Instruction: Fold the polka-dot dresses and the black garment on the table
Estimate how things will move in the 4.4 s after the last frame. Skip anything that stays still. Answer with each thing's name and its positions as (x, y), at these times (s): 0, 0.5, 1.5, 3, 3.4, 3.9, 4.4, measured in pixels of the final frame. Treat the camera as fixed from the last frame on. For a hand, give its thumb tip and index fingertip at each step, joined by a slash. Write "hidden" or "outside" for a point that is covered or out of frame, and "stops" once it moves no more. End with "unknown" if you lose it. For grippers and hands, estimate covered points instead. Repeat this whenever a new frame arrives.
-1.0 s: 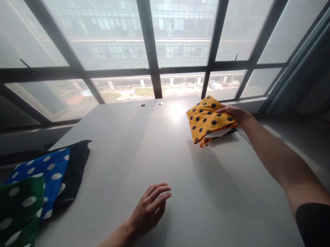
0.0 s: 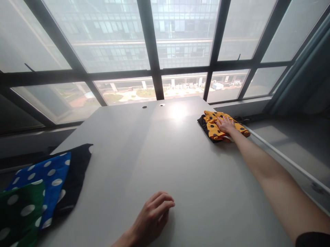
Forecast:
yellow polka-dot dress: (224, 126) (218, 138) stops
green polka-dot dress: (20, 214) (20, 214) (20, 214) (79, 235) (154, 190) (160, 168) (158, 165)
left hand: (167, 206)/(176, 209) (158, 190)/(165, 179) (162, 192)/(162, 179) outside/(33, 245) (143, 240)/(146, 207) (138, 174)/(140, 167) (150, 169)/(150, 158)
right hand: (216, 120)/(220, 119) (172, 157)/(172, 147) (168, 173)/(169, 163) outside (151, 179)/(149, 184) (162, 173)/(168, 178) (163, 154)/(165, 149)

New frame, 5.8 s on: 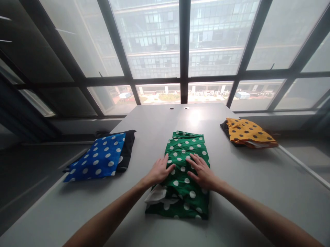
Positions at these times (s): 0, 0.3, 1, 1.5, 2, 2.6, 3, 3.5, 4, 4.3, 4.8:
green polka-dot dress: (183, 175) (171, 169) (190, 172) (187, 174) (187, 172) (193, 171) (183, 134) (185, 148) (182, 156) (182, 155) (187, 152)
left hand: (172, 164)/(169, 154) (161, 155)/(164, 146) (206, 185)/(215, 175) (163, 149)/(163, 142) (207, 207)/(217, 207) (177, 170)/(181, 158) (176, 131)/(174, 127) (172, 149)/(176, 148) (177, 159)/(174, 163) (190, 153)/(187, 156) (136, 148)/(135, 149)
right hand: (189, 172)/(186, 161) (169, 169)/(172, 157) (227, 166)/(226, 159) (210, 166)/(207, 162) (201, 166)/(199, 163) (223, 171)/(228, 179) (208, 152)/(207, 159) (223, 178)/(223, 183) (219, 177)/(219, 173) (194, 163)/(196, 164) (238, 160)/(235, 161)

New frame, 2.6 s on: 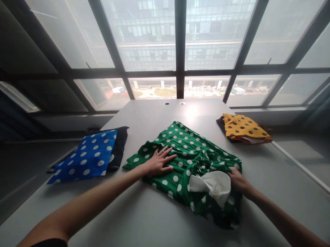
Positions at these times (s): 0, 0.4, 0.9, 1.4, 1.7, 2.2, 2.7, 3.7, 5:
green polka-dot dress: (188, 168) (179, 130) (181, 145) (177, 154) (178, 153) (183, 149) (180, 160) (180, 162) (180, 152)
left hand: (172, 168)/(176, 155) (171, 128)/(169, 124) (167, 147)/(171, 146) (172, 156)/(169, 161) (186, 150)/(182, 153) (127, 147)/(126, 147) (159, 138)/(162, 137) (158, 134)/(156, 135) (164, 115)/(166, 111)
right hand: (218, 168)/(223, 176) (203, 150)/(202, 156) (218, 175)/(218, 180) (214, 174)/(214, 170) (190, 160)/(191, 161) (233, 157)/(231, 158) (208, 143)/(202, 143) (193, 139)/(196, 140) (191, 118)/(192, 113)

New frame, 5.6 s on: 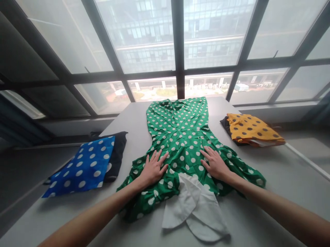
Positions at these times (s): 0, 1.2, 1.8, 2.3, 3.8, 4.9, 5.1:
green polka-dot dress: (181, 148) (186, 167) (186, 167) (181, 172) (204, 157) (211, 156) (210, 155)
left hand: (167, 164)/(168, 153) (174, 181)/(176, 167) (134, 187)/(138, 174) (112, 215)/(108, 203) (265, 246)/(291, 245) (229, 246)/(250, 242) (212, 237)/(229, 220)
right hand: (202, 158)/(200, 150) (211, 192)/(207, 176) (212, 208)/(205, 189) (249, 198)/(243, 181) (248, 182)/(249, 181) (292, 202)/(279, 187) (291, 209)/(275, 195)

